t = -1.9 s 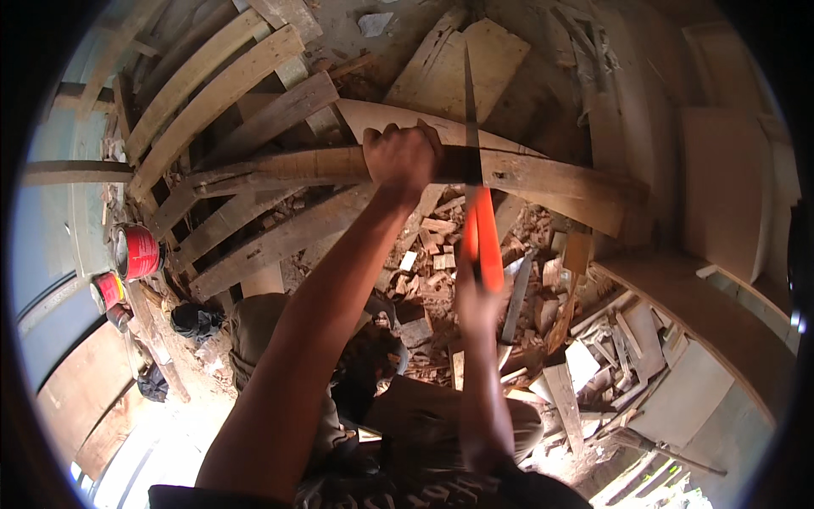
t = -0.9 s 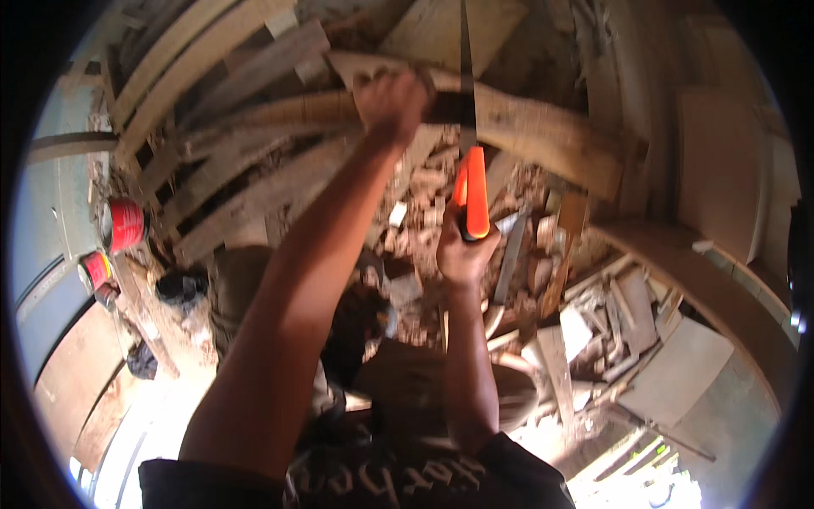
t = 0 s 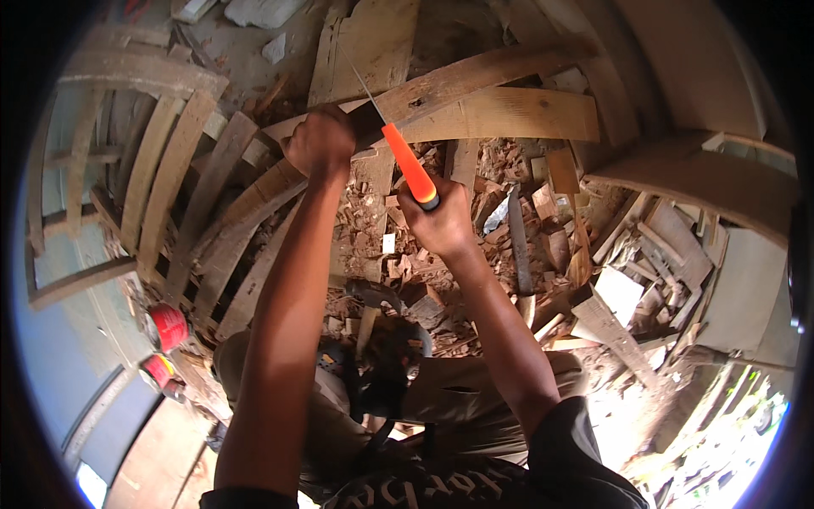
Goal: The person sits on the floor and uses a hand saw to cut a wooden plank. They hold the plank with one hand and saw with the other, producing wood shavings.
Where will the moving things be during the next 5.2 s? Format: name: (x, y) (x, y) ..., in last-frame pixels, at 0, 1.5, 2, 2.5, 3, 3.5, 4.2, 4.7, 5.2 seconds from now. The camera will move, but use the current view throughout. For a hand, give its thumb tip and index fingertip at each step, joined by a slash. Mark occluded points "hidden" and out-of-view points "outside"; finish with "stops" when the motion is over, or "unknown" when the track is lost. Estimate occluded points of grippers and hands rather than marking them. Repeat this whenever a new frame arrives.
hand saw with orange handle: (389, 130) (384, 188) (382, 166) (397, 212) (390, 186) (397, 231) (395, 245) (394, 187) (378, 197)
long wooden plank: (356, 127) (365, 172) (369, 161) (374, 168) (366, 166) (367, 163) (373, 171) (384, 159) (361, 167)
left hand: (331, 108)/(329, 128) (358, 191)/(350, 146) (368, 190)/(364, 152) (364, 198)/(356, 168) (359, 195)/(347, 166) (361, 197)/(348, 170) (367, 201)/(352, 180) (366, 188)/(361, 157) (356, 201)/(350, 170)
right hand: (402, 200)/(406, 195) (387, 237)/(395, 241) (394, 219)/(405, 232) (433, 280)/(436, 299) (414, 250)/(419, 264) (423, 303)/(428, 307) (432, 315)/(437, 326) (415, 247)/(424, 260) (408, 270)/(414, 281)

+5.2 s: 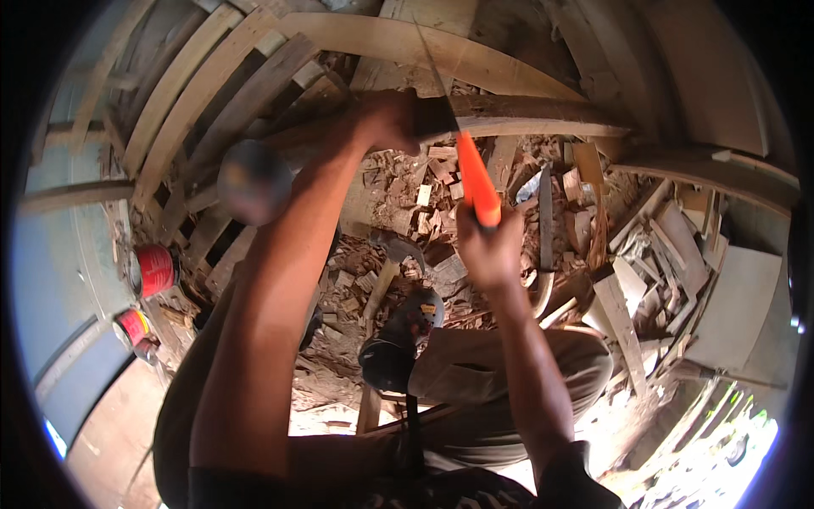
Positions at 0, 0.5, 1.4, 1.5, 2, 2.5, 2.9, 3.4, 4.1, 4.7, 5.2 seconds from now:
hand saw with orange handle: (459, 130) (476, 183) (497, 179) (551, 261) (573, 180) (561, 189) stops
long wooden plank: (420, 117) (425, 120) (434, 117) (432, 116) (436, 114) (409, 107) (430, 130) (407, 129) (420, 120) (432, 107) (418, 107)
claw hammer with wooden handle: (385, 274) (385, 274) (385, 274) (385, 274) (385, 274) (391, 254) (449, 265) (752, 204) (781, 176) (512, 208) (587, 173)
left hand: (408, 148)/(407, 119) (413, 145)/(404, 121) (416, 147)/(426, 98) (415, 147)/(427, 91) (413, 144)/(412, 88) (412, 136)/(397, 82) (435, 137)/(411, 111) (394, 96)/(382, 95) (403, 90)/(389, 96) (409, 81)/(391, 75) (395, 83)/(381, 80)
right hand: (462, 216)/(464, 230) (486, 286)/(485, 294) (499, 287)/(499, 283) (506, 329)/(517, 308) (505, 249)/(526, 231) (370, 252)/(391, 258) (434, 265)/(446, 255) (682, 195)/(601, 150) (727, 181)/(653, 184) (502, 218)/(489, 233) unknown

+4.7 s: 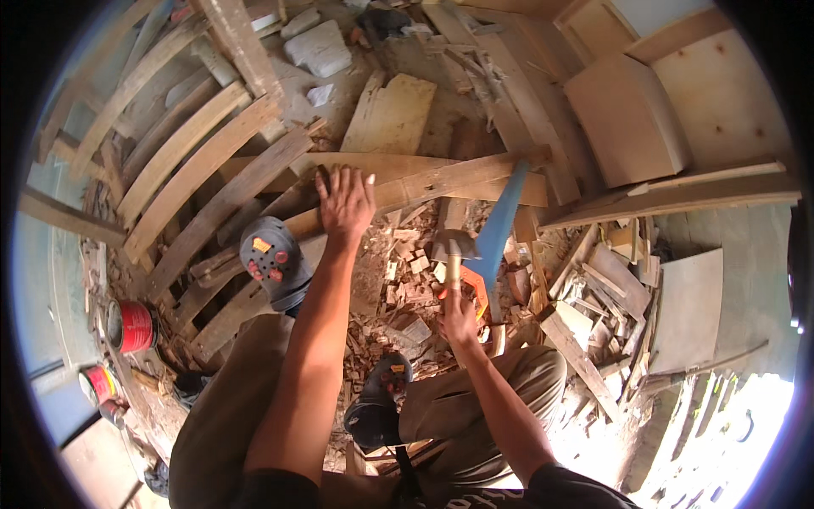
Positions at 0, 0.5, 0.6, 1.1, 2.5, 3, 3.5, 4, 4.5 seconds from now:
long wooden plank: (385, 197) (374, 198) (391, 197) (382, 187) (370, 354) (429, 401) (405, 390) (413, 398) (387, 385)
claw hammer with wooden handle: (454, 270) (503, 226) (518, 212) (453, 279) (416, 299) stops
left hand: (367, 177)/(353, 172) (356, 178)/(344, 176) (370, 177)/(359, 170) (383, 212)/(361, 169) (299, 368)/(311, 335) (344, 391)/(401, 341) (329, 384)/(392, 355) (349, 419)/(381, 372) (368, 434)/(351, 358)
right hand: (447, 281)/(438, 297) (693, 185)/(644, 169) (523, 217)/(512, 229) (437, 301)/(440, 321) (507, 357)/(488, 324) (556, 425)/(564, 359) (522, 402)/(520, 341) (536, 405)/(519, 347) (511, 365)/(495, 353)

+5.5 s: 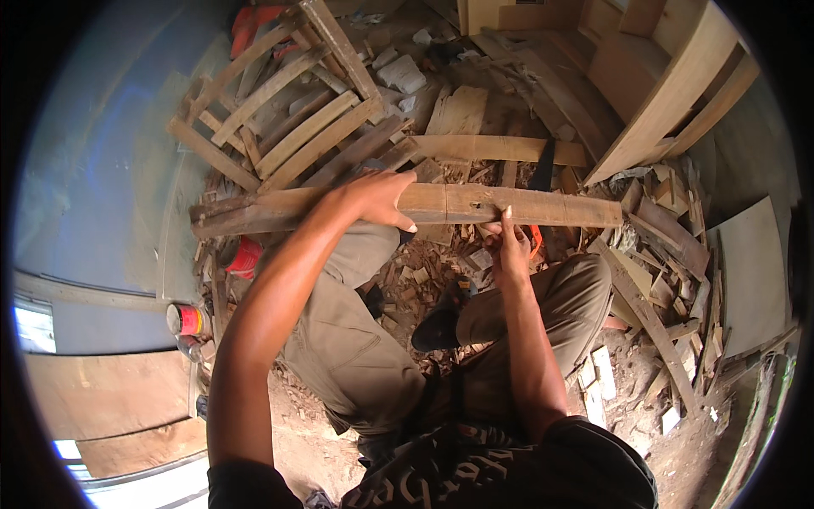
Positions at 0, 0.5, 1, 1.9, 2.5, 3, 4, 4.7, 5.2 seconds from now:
hand saw with orange handle: (539, 185) (542, 208) (540, 197) (550, 181) (561, 175) (501, 178) (476, 166) (479, 171) (468, 166)
long wooden plank: (426, 204) (403, 174) (410, 160) (438, 148) (448, 145) (445, 165) stops
left hand: (408, 231)/(406, 187) (379, 207)/(368, 171) (386, 186)/(375, 158) (412, 171)/(408, 155) (435, 160)/(431, 142) (444, 182)/(435, 152) (451, 188)/(441, 162) (452, 184)/(441, 155) (444, 151)/(438, 163)
right hand: (511, 211)/(495, 221) (501, 223)/(511, 224) (498, 257)/(501, 251) (526, 216)/(529, 224) (559, 250)/(554, 257) (510, 248)/(513, 249) (490, 225)/(498, 233) (493, 229)/(492, 238) (480, 225)/(484, 229)

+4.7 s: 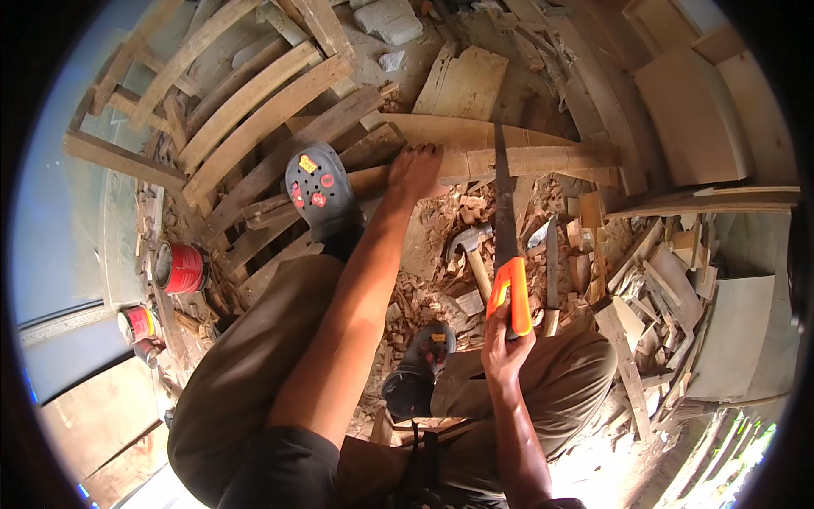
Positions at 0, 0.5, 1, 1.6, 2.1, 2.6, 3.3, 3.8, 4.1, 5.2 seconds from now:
hand saw with orange handle: (506, 242) (485, 227) (484, 266) (476, 209) (479, 170) (476, 161) (495, 288) (492, 279) (486, 240) (469, 215)
long wooden plank: (448, 168) (446, 170) (447, 171) (451, 170) (458, 171) (456, 170) (449, 174) (453, 176) (450, 174) (452, 190)
left hand: (445, 192)/(435, 147) (440, 148)/(429, 161) (434, 146)/(424, 161) (434, 143)/(425, 149) (440, 143)/(430, 149) (440, 142)/(429, 152) (429, 148)/(422, 153) (431, 148)/(423, 157) (429, 150)/(419, 157) (436, 162)/(427, 164)
right hand: (500, 307)/(495, 314) (482, 292)/(486, 293) (481, 335)/(486, 336) (470, 272)/(471, 272) (474, 230)/(474, 238) (478, 218)/(477, 233) (498, 373)/(502, 359) (499, 354)/(503, 325) (487, 300)/(486, 294) (454, 272)/(456, 270)

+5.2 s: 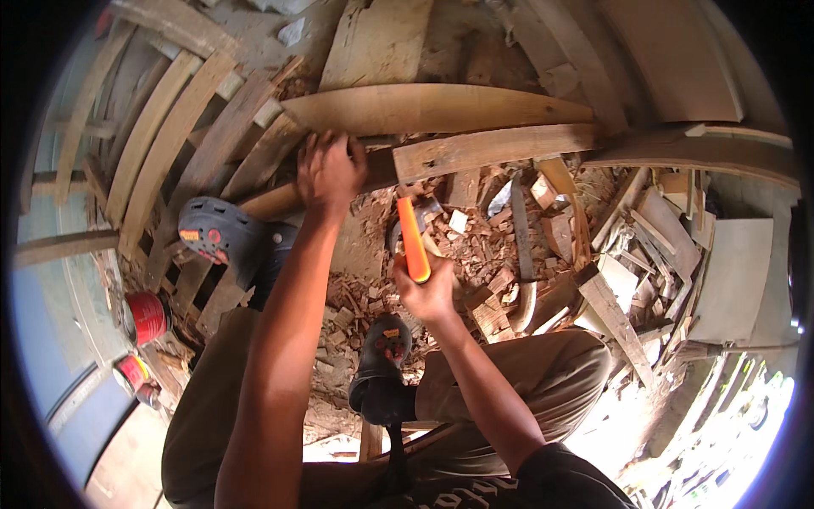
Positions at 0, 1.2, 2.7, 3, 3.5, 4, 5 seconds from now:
hand saw with orange handle: (403, 197) (402, 179) (376, 151) (367, 153) (432, 265) (404, 200) (357, 124)
long wooden plank: (379, 168) (359, 162) (345, 139) stops
left hand: (351, 140)/(343, 143) (330, 192)/(326, 147) (311, 124)/(306, 133) (305, 122)/(299, 127) (315, 117)/(312, 128) (316, 119)/(313, 123) (312, 122)/(309, 131)
right hand: (397, 271)/(399, 266) (392, 235)/(396, 242) (390, 230)/(392, 226) (384, 229)/(384, 224) (444, 350)/(449, 352) (422, 276)/(421, 276) (370, 197)/(383, 216)

